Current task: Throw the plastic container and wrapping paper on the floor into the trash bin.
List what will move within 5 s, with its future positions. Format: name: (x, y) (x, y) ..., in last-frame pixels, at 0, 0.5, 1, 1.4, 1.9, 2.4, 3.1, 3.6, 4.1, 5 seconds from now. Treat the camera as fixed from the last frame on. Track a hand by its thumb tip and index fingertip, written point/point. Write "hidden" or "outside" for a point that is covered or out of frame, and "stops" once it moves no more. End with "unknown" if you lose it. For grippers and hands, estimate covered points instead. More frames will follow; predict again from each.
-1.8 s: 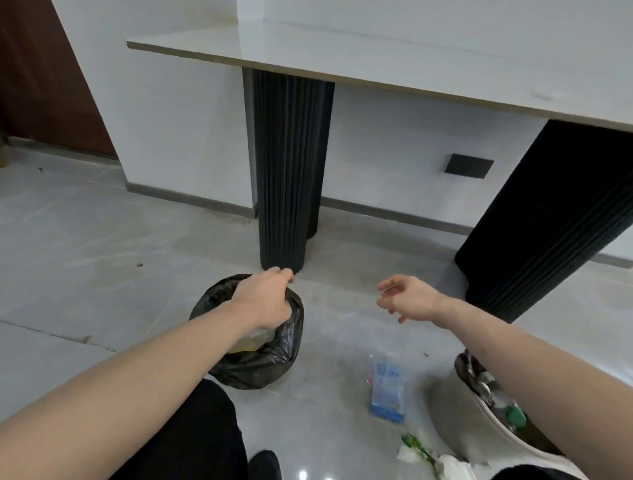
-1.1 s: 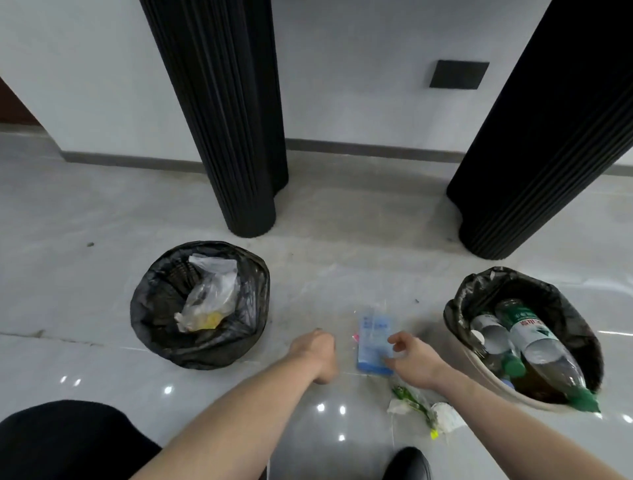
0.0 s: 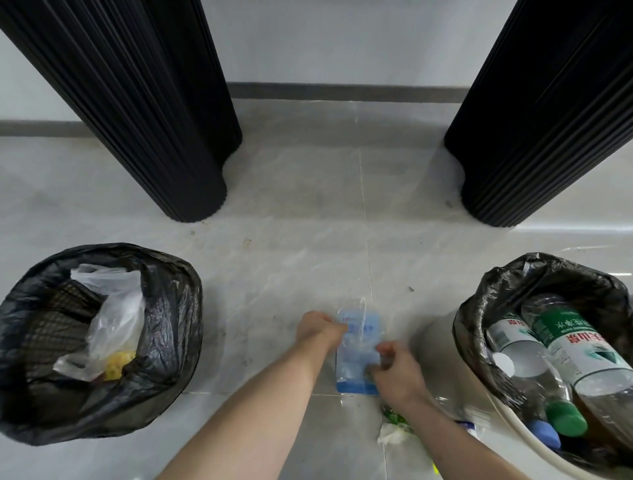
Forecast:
blue snack pouch: (358, 352) (359, 355) (370, 327) (330, 361) (334, 358) (281, 256) (86, 321) (87, 354) stops
clear round plastic lid: (360, 325) (343, 296) (314, 272) (286, 268) (274, 262) (8, 295) hidden hidden hidden hidden
clear straw wrapper: hidden hidden hidden (320, 279) (320, 279) (320, 279) (320, 279) (320, 279) (320, 279) (340, 370)
left hand: (349, 327)/(339, 332) (332, 292)/(323, 290) (298, 257)/(288, 247) (270, 256)/(258, 247) (260, 248)/(246, 238) (3, 279)/outside outside (102, 327)/(129, 273) (295, 353)/(304, 314) (332, 340)/(338, 305)
right hand: (371, 369)/(377, 350) (366, 365)/(379, 361) (397, 345)/(400, 333) (341, 360)/(348, 332) (341, 355)/(343, 343) (277, 267)/(289, 242) (46, 317)/(103, 270) (282, 281)/(294, 239) (393, 424)/(388, 384) (399, 455)/(402, 410)

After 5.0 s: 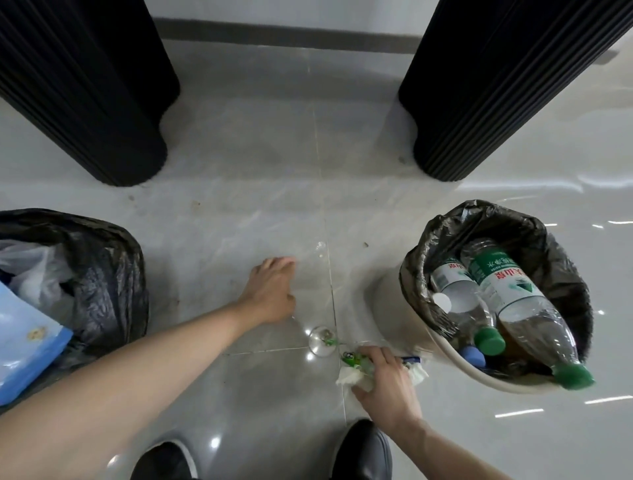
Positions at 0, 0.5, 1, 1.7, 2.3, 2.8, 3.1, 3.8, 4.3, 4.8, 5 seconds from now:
small clear plastic cup: (322, 341) (324, 341) (300, 328) (270, 334) (153, 357) outside outside outside hidden hidden hidden
crumpled white paper and green wrappers: (358, 369) (358, 374) (359, 373) (354, 372) (312, 331) (105, 251) outside outside (51, 296) stops
clear straw wrapper: (298, 325) (341, 307) hidden hidden (152, 286) outside hidden hidden hidden hidden hidden
left hand: (290, 298)/(294, 264) (320, 358)/(324, 320) (306, 348)/(297, 314) (273, 356)/(265, 317) (161, 401)/(138, 323) outside outside outside outside outside outside
right hand: (354, 391)/(356, 354) (370, 393)/(361, 363) (363, 393)/(363, 356) (369, 375)/(353, 350) (326, 331)/(307, 303) (77, 233)/(9, 175) outside outside outside (41, 313)/(13, 240) (174, 343)/(179, 264)

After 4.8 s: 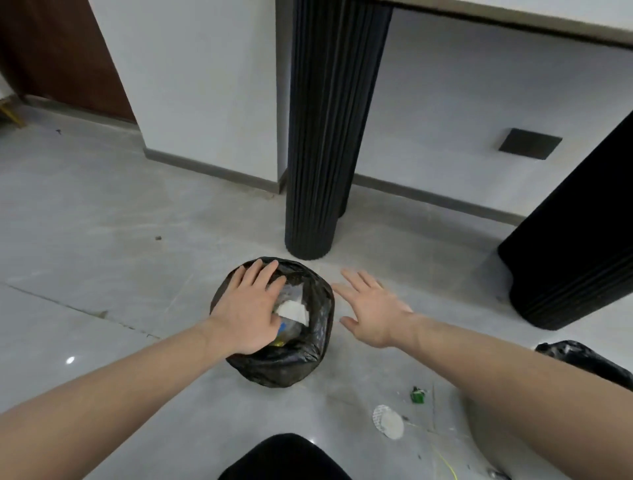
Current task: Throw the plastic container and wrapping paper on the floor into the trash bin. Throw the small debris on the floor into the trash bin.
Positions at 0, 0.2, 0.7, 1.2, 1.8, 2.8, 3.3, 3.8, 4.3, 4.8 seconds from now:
round white paper lid: (388, 422) (388, 422) (388, 422) (388, 422) (391, 424) (423, 404) (417, 403) (412, 401) (406, 399) (402, 405)
small green wrapper: (417, 395) (417, 395) (417, 395) (417, 395) (417, 395) (422, 393) (415, 388) (407, 383) (404, 390) (400, 397)
yellow plastic tie: (448, 467) (448, 467) (448, 467) (448, 467) (448, 467) outside outside (491, 471) (486, 474) (479, 477)
small dark blue wrapper: (497, 474) (497, 474) (497, 474) (497, 474) (497, 474) outside outside (479, 468) (472, 468) (466, 474)
left hand: (281, 310)/(284, 270) (318, 327)/(321, 286) (384, 419)/(391, 374) (400, 427)/(394, 399) (395, 422)/(390, 402) (418, 398)/(432, 384) (407, 389)/(415, 393) (404, 390)/(408, 390) (399, 389)/(401, 391) (393, 399)/(398, 402)
right hand: (342, 315)/(335, 278) (400, 353)/(401, 315) outside/(464, 437) outside/(464, 470) outside outside/(475, 464) outside (484, 470)/(483, 466) (476, 468)/(474, 463) (472, 475)/(470, 469)

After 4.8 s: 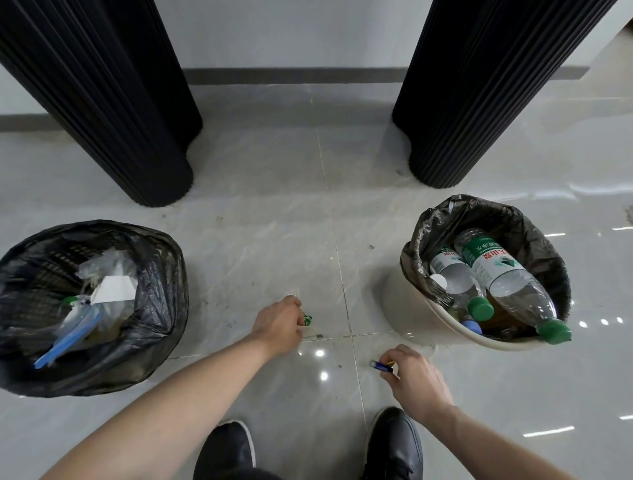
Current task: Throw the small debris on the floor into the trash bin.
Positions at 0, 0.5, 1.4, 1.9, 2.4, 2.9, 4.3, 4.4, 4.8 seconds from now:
round white paper lid: (310, 327) (306, 336) (63, 286) (26, 295) (67, 313) (79, 320) stops
small green wrapper: (307, 320) hidden hidden (81, 303) (101, 295) stops
yellow plastic tie: (392, 365) (393, 362) (221, 217) (95, 249) (108, 263) (117, 317) stops
small dark blue wrapper: (381, 366) (383, 363) (179, 238) (36, 271) (50, 281) hidden hidden hidden hidden
left hand: (295, 328)/(302, 327) (297, 331)/(296, 333) (17, 311)/(5, 315) outside outside outside (106, 272)/(108, 200) (133, 262)/(138, 191) (238, 265)/(244, 214)
right hand: (382, 369)/(380, 364) (383, 366)/(381, 362) (192, 246)/(192, 238) (49, 279)/(49, 269) (68, 285)/(63, 281) (96, 292)/(70, 242) (384, 264)/(369, 205) (408, 267)/(393, 211) (381, 304)/(349, 286)

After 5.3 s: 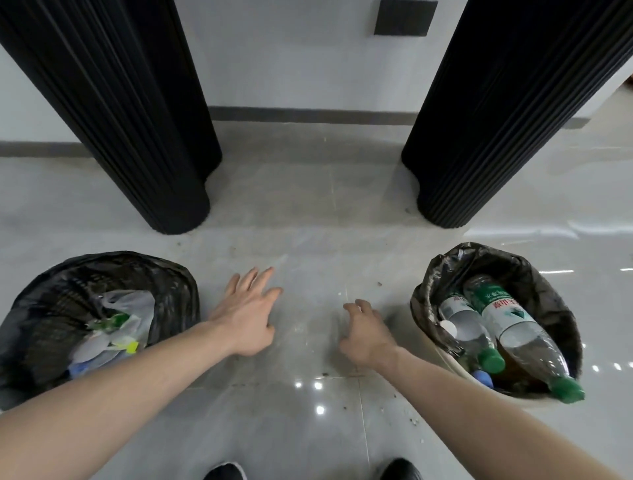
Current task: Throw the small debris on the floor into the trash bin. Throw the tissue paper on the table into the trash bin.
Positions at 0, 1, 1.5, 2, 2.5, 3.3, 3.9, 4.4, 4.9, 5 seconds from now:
left hand: (271, 323)/(280, 284) (297, 388)/(310, 351) (302, 313)/(311, 284) (264, 286)/(273, 262) (204, 283)/(216, 256) (4, 343)/(32, 282) (89, 35)/outside unknown
right hand: (346, 338)/(347, 305) (411, 425)/(409, 429) (343, 310)/(356, 290) (374, 286)/(380, 278) (323, 275)/(315, 272) (137, 284)/(135, 266) (441, 54)/outside unknown

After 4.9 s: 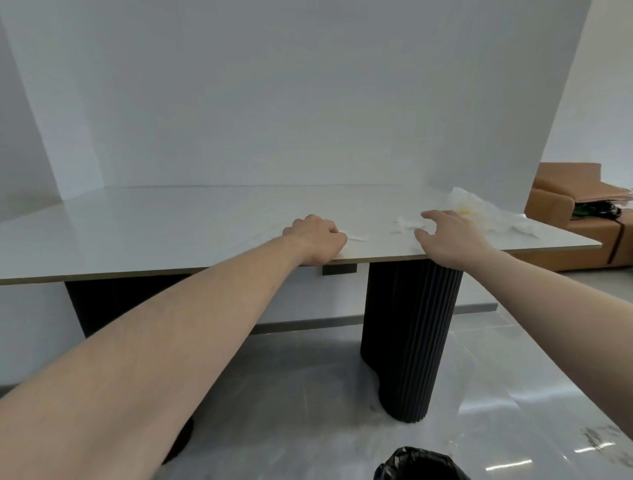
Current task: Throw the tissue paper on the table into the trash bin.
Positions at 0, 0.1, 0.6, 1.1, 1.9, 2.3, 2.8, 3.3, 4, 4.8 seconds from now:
twisted white tissue: (351, 237) (352, 237) (333, 241) (285, 252) outside outside outside outside hidden hidden
crumpled white tissue: (409, 225) (409, 225) (399, 227) (364, 233) outside outside outside outside hidden hidden
left hand: (335, 238)/(336, 243) (334, 238)/(332, 249) (315, 245)/(308, 259) (261, 261)/(260, 275) outside outside outside (107, 413)/(135, 352) (260, 300)/(260, 245) (271, 298)/(277, 238)
right hand: (420, 231)/(425, 216) (410, 229)/(417, 214) (394, 237)/(397, 224) (372, 233)/(363, 232) outside outside outside (241, 400)/(232, 363) (474, 243)/(484, 220) (473, 244)/(482, 237)

